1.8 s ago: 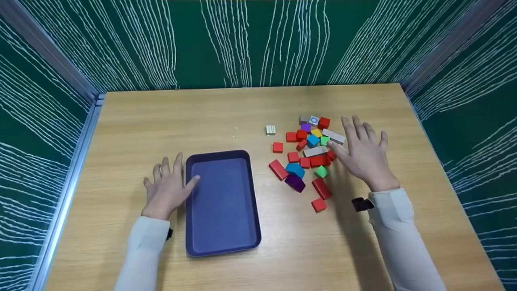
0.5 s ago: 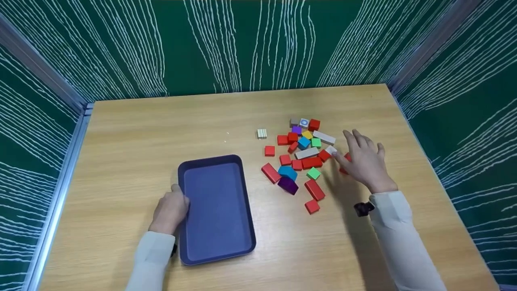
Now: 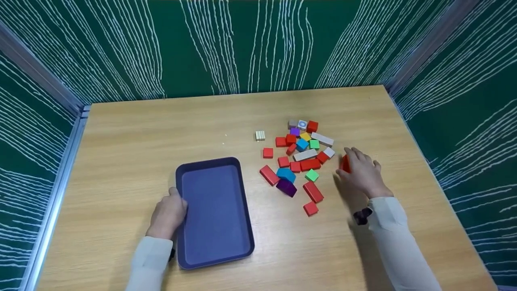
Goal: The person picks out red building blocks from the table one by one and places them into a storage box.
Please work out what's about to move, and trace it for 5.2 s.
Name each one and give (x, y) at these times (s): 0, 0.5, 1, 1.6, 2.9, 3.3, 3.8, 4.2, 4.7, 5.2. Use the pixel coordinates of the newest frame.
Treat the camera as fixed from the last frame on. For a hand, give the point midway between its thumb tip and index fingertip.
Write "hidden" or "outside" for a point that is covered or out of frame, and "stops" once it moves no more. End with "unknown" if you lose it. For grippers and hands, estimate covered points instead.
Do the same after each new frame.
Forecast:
long red block: (346, 164) (344, 165) (337, 164) (287, 159) (229, 183) (228, 184) (229, 183) (231, 178) stops
right hand: (352, 159) (355, 161) (348, 159) (294, 158) (239, 178) (240, 180) (242, 178) (265, 165) (313, 158) (317, 163)

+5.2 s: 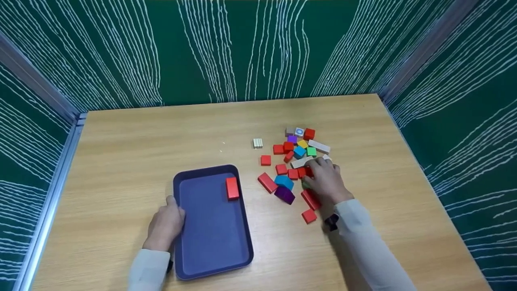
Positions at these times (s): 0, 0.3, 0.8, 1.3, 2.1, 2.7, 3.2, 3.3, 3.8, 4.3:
long red block: (309, 171) (306, 173) (304, 171) (266, 177) (222, 202) (220, 210) (221, 209) (221, 210) (227, 209) (227, 209)
right hand: (314, 170) (313, 172) (310, 171) (274, 177) (232, 202) (234, 207) (235, 205) (235, 204) (257, 183) (278, 176)

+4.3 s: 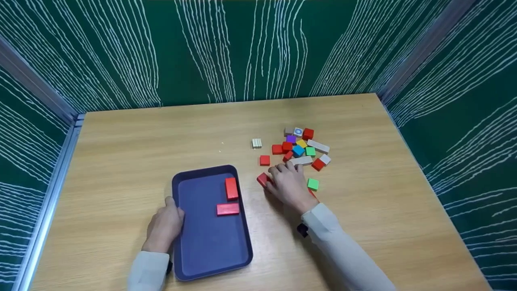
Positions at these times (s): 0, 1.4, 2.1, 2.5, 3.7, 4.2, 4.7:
long red block: (264, 180) (255, 179) (226, 203) (220, 211) (221, 229) stops
right hand: (277, 176) (266, 178) (239, 200) (233, 209) (234, 228) (254, 209) (313, 186)

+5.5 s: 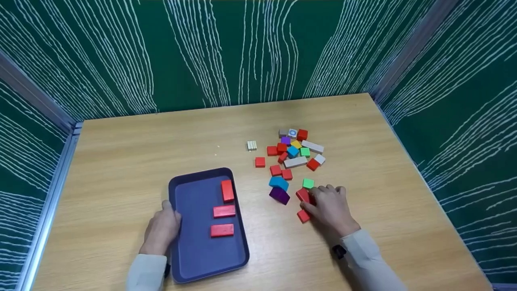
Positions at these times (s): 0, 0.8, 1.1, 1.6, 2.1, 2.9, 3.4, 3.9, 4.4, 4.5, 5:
long red block: (305, 196) (302, 192) (289, 193) (254, 205) (226, 227) (219, 247) (218, 249) (218, 249) (222, 249) stops
right hand: (316, 198) (313, 192) (300, 192) (265, 204) (240, 224) (233, 245) (232, 246) (232, 246) (238, 230) (241, 226) (274, 202)

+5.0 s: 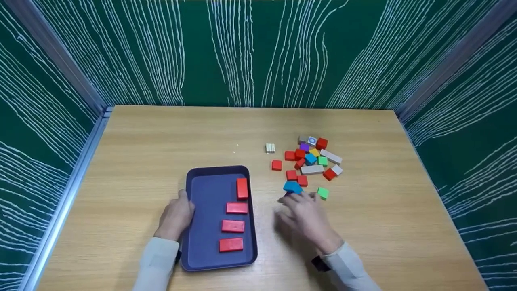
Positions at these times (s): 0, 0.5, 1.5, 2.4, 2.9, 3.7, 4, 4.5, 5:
small red cube block: (316, 224) (316, 224) (313, 221) (247, 213) (212, 233) (209, 249) stops
right hand: (287, 206) (325, 209) (321, 219) (256, 212) (223, 233) (220, 247) (223, 242) (276, 193) (314, 180)

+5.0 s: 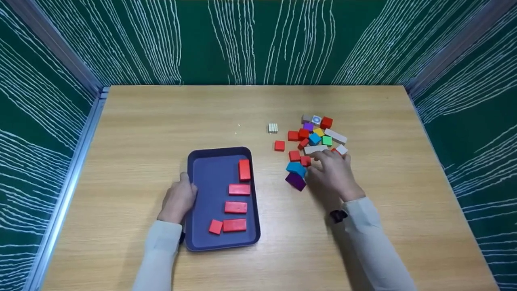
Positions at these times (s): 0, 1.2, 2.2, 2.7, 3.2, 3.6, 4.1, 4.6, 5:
small red cube block: (305, 161) (304, 159) (232, 165) (222, 175) stops
right hand: (318, 161) (316, 159) (242, 163) (234, 173) (235, 176) (237, 172) (284, 154) (338, 151) (343, 152)

